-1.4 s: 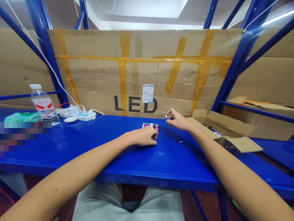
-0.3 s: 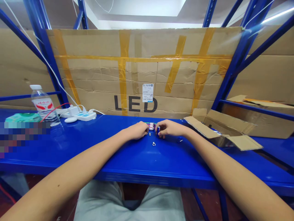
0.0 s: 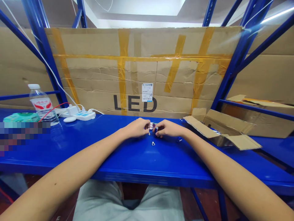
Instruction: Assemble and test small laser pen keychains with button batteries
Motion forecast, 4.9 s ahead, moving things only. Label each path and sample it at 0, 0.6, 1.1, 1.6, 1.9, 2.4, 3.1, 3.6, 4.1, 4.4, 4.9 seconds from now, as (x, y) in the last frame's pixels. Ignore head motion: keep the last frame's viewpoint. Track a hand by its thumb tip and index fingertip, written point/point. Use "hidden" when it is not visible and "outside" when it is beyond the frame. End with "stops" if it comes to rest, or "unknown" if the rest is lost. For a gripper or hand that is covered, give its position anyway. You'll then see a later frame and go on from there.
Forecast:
silver pen end cap: (153, 143) (153, 143) (153, 143) (153, 143) (153, 143) (153, 143) (153, 143) (153, 143) (153, 143) (153, 143) (152, 129)
small button battery: (149, 134) (149, 134) (149, 134) (149, 134) (149, 134) (149, 134) (150, 134) (153, 125) hidden hidden hidden
left hand: (148, 130)/(149, 130) (155, 128)/(157, 129) (148, 131)/(151, 132) (146, 133)/(146, 135) (148, 131)/(147, 132) (155, 125)/(156, 127) (149, 136)/(149, 136) (152, 126)/(153, 126) (153, 128)/(156, 130) (151, 140)/(153, 139) (152, 135)/(153, 134)

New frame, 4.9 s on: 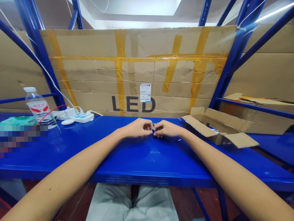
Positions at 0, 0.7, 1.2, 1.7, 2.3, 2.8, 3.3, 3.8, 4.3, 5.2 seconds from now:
blue laser pen: (154, 130) (154, 127) (155, 125) (154, 125) (154, 123) (154, 124) (153, 122) (153, 121) (156, 122) (154, 125)
silver pen end cap: (151, 130) (152, 126) (150, 124) (151, 124) (151, 123) (151, 124) (151, 121) (149, 120) (152, 122) hidden
left hand: (151, 136)/(152, 135) (153, 127)/(153, 128) (150, 126)/(150, 127) (150, 126)/(151, 127) (151, 125)/(151, 127) (151, 126)/(153, 128) (149, 124)/(150, 125) (149, 123)/(149, 124) (151, 124)/(152, 127) (153, 127)/(153, 129)
right hand: (155, 135)/(154, 136) (154, 133)/(151, 134) (154, 127)/(154, 125) (154, 124)/(154, 128) (155, 124)/(154, 125) (156, 125)/(154, 128) (153, 124)/(150, 122) (155, 123)/(150, 123) (157, 124)/(154, 125) (154, 127)/(153, 130)

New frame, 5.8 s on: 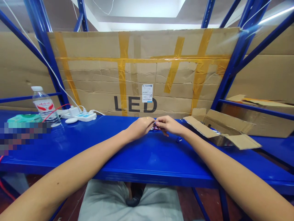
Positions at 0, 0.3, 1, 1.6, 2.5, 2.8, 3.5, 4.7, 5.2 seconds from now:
blue laser pen: (155, 123) (153, 120) (151, 122) (151, 121) (152, 121) (151, 119) (149, 119) (154, 118) (155, 119)
thin black lanyard loop: (179, 140) (179, 140) (179, 140) (176, 139) (157, 122) (155, 122) hidden hidden hidden
left hand: (154, 123)/(154, 125) (155, 127)/(160, 118) (154, 131)/(155, 116) (156, 130)/(153, 114) (158, 126)/(155, 115) (153, 120)/(154, 120) (152, 121)/(150, 124) (155, 119)/(152, 124) (154, 116)/(151, 123)
right hand: (153, 124)/(158, 127) (153, 117)/(155, 121) (161, 118)/(165, 123) (175, 143)/(180, 142) (158, 123)/(156, 117) (153, 127)/(153, 120) (153, 125)/(150, 124) (155, 119)/(156, 118) (155, 121)/(154, 118)

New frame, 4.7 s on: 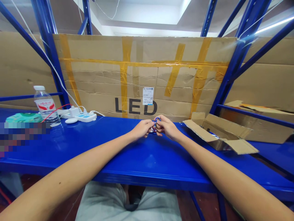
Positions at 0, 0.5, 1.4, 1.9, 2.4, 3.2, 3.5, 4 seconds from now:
blue laser pen: (155, 121) (155, 121) (153, 122) (156, 122) (155, 122) (152, 128) stops
left hand: (155, 122)/(152, 126) (154, 119)/(151, 125) (155, 122)/(155, 124) (136, 108)/(147, 111) (137, 109)/(148, 113) (155, 131)/(155, 129) (154, 133)/(160, 132) (161, 136)/(162, 135)
right hand: (156, 122)/(157, 120) (155, 123)/(154, 121) (153, 126)/(153, 129) (158, 123)/(159, 127) (158, 122)/(160, 128) (154, 125)/(157, 129) (152, 123)/(153, 130) (152, 122)/(152, 130)

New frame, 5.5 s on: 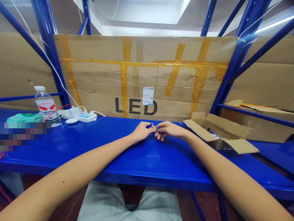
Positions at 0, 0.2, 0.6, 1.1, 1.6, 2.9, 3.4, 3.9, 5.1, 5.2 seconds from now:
left hand: (157, 129)/(156, 131) (157, 129)/(156, 131) (157, 129)/(156, 130) (157, 123)/(155, 128) (155, 126)/(153, 131) (154, 127)/(154, 129) (154, 126)/(154, 128) (154, 126)/(155, 125) (152, 122)/(156, 120) (153, 121)/(156, 120)
right hand: (156, 132)/(156, 132) (157, 131)/(157, 132) (156, 131)/(159, 132) (158, 125)/(162, 128) (157, 126)/(161, 130) (155, 127)/(159, 130) (155, 126)/(161, 128) (155, 126)/(159, 129) stops

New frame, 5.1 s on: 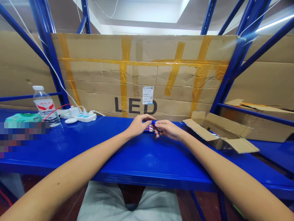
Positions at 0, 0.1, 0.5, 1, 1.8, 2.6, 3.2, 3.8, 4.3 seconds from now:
blue laser pen: (153, 123) (154, 123) (154, 125) (152, 126) (154, 131) (151, 129) (154, 126) stops
left hand: (152, 121)/(155, 120) (153, 121)/(156, 120) (135, 104)/(147, 112) (153, 122)/(153, 121) (156, 134)/(160, 134) (155, 131)/(160, 132) (154, 127)/(155, 126) (154, 128)/(155, 128) (154, 129)/(154, 130)
right hand: (154, 126)/(156, 129) (154, 125)/(157, 130) (153, 125)/(160, 129) (152, 126)/(155, 129) (153, 119)/(151, 131) (152, 122)/(153, 126) (154, 125)/(157, 127) (153, 125)/(158, 130) (153, 126)/(159, 129)

